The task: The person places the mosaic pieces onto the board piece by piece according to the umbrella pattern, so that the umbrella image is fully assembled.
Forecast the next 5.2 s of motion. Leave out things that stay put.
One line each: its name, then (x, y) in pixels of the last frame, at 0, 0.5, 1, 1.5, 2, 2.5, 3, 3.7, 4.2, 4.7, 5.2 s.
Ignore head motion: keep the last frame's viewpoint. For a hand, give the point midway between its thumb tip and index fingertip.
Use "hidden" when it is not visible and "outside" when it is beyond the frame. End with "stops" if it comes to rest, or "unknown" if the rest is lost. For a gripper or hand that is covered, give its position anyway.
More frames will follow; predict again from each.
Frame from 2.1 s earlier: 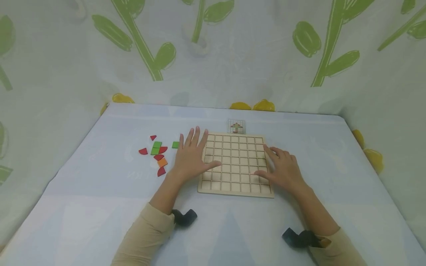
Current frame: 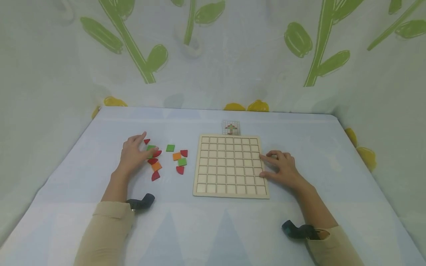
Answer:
small red triangle tile: (147, 141) (147, 141) (147, 140) (148, 140) (157, 138) (170, 137) (186, 138) (206, 138) (217, 142) (223, 139) (228, 142)
left hand: (149, 140) (143, 140) (143, 142) (143, 140) (154, 138) (166, 137) (183, 138) (204, 138) (216, 142) (222, 139) (227, 143)

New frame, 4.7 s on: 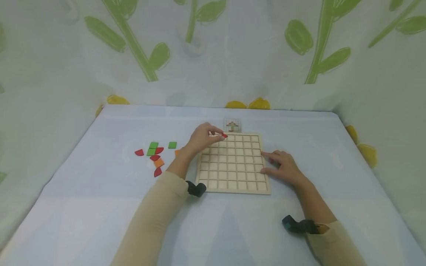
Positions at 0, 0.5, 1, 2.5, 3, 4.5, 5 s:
small red triangle tile: (224, 136) (229, 140) (230, 143) stops
red quarter-circle tile: (186, 150) (186, 150) (186, 150) (186, 150) hidden (188, 148) (195, 147)
left hand: (223, 136) (228, 140) (230, 143) (220, 148) (205, 148) (188, 147) (196, 146)

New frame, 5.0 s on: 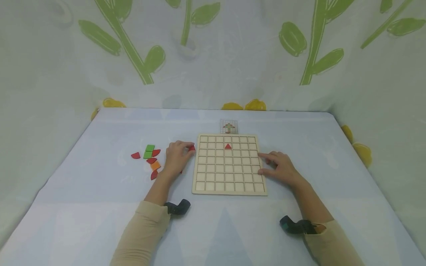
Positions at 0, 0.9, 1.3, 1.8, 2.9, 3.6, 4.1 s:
red quarter-circle tile: (192, 149) (212, 151) (219, 151) stops
left hand: (192, 148) (214, 151) (220, 151) (222, 152) (207, 154) (184, 150) (164, 151)

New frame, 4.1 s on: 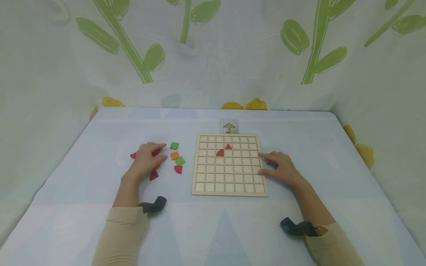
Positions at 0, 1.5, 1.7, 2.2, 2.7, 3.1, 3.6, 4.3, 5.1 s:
red quarter-circle tile: (156, 152) (156, 155) (159, 154) (166, 154) (178, 151) (191, 151) (205, 151) (226, 152) (237, 152)
left hand: (163, 151) (152, 153) (156, 154) (161, 154) (174, 153) (187, 152) (202, 153) (224, 152) (235, 152)

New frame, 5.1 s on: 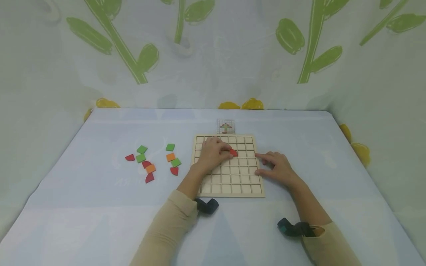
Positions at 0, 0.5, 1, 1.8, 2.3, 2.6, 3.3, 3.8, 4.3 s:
left hand: (231, 152) (231, 153) (228, 154) (215, 160) (199, 162) (189, 163) (173, 168) (173, 171) (177, 173)

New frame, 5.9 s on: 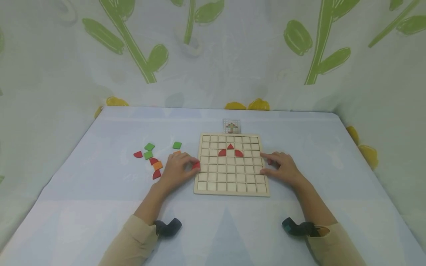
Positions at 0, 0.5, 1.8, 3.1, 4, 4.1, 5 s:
red quarter-circle tile: (197, 166) (204, 159) (214, 158) stops
left hand: (198, 166) (205, 161) (215, 160) (195, 151) (167, 151) (164, 152) (138, 154)

